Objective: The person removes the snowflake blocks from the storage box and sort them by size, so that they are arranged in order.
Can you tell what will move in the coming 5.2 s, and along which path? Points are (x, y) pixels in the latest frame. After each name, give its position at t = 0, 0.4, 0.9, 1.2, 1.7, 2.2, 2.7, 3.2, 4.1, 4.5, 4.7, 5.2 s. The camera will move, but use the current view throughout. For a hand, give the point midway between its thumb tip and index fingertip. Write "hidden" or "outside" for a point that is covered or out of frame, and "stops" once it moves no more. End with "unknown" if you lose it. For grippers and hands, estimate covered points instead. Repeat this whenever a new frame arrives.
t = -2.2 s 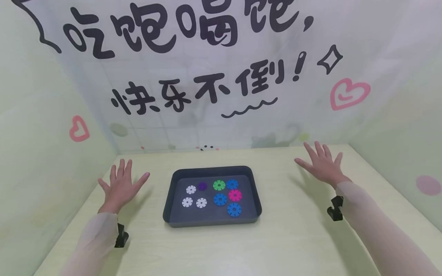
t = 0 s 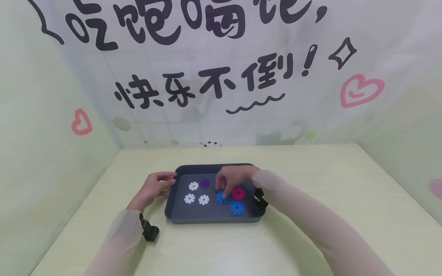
blue snowflake block: (222, 197) (221, 197) (223, 196) (225, 191) (259, 177) (269, 188) (269, 189) (268, 191) hidden hidden hidden hidden
right hand: (221, 195) (222, 197) (223, 195) (227, 189) (261, 175) (272, 186) (272, 188) (270, 186) (229, 172) (219, 177) (219, 178) (221, 182)

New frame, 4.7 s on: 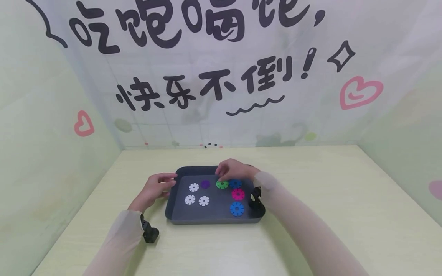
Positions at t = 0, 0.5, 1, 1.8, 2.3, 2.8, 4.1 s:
green snowflake block: (222, 184) (221, 184) (221, 184) (223, 183) (232, 175) (267, 173) (284, 192)
right hand: (219, 179) (220, 183) (221, 184) (222, 185) (231, 173) (267, 170) (278, 185)

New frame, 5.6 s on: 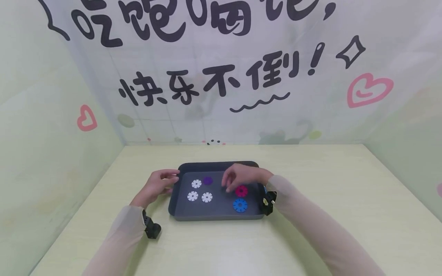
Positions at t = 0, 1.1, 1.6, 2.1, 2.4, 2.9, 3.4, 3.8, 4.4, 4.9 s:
blue snowflake block: (240, 205) (239, 204) (235, 200) (234, 199) (236, 185) (280, 177) (302, 189) stops
right hand: (227, 191) (237, 202) (234, 198) (235, 197) (239, 184) (282, 177) (304, 187) (303, 190) (279, 183) (239, 179)

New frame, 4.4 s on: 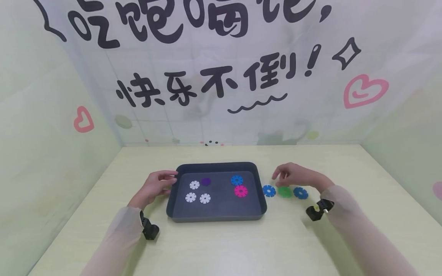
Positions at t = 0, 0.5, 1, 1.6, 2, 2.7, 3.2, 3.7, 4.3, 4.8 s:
blue snowflake block: (237, 180) (237, 180) (237, 182) (235, 181) (235, 181) (237, 182) (243, 182) (276, 179) (316, 192) (317, 193)
right hand: (277, 184) (237, 180) (231, 180) (231, 180) (233, 181) (233, 184) (240, 179) (274, 176) (313, 187) (315, 190)

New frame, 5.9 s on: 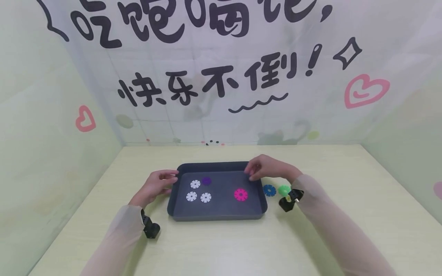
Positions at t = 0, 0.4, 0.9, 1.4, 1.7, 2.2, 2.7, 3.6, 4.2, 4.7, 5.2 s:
pink snowflake block: (240, 195) (240, 195) (240, 195) (240, 195) (240, 195) (242, 187) (277, 173) (334, 191) stops
right hand: (250, 178) (235, 180) (235, 189) (239, 195) (240, 195) (242, 185) (279, 173) (336, 190) (335, 192) (334, 192) (311, 180)

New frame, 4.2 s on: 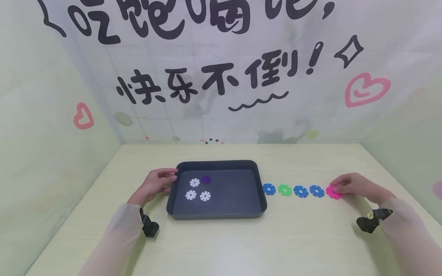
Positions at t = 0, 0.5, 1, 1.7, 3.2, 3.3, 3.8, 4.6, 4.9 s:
small purple snowflake block: (206, 179) (206, 179) (206, 179) (206, 179) (209, 181) (211, 180) (232, 171) (308, 176) (334, 183)
right hand: (334, 191) (333, 191) (310, 179) (228, 176) (209, 182) (211, 181) (233, 169) (310, 175) (336, 182)

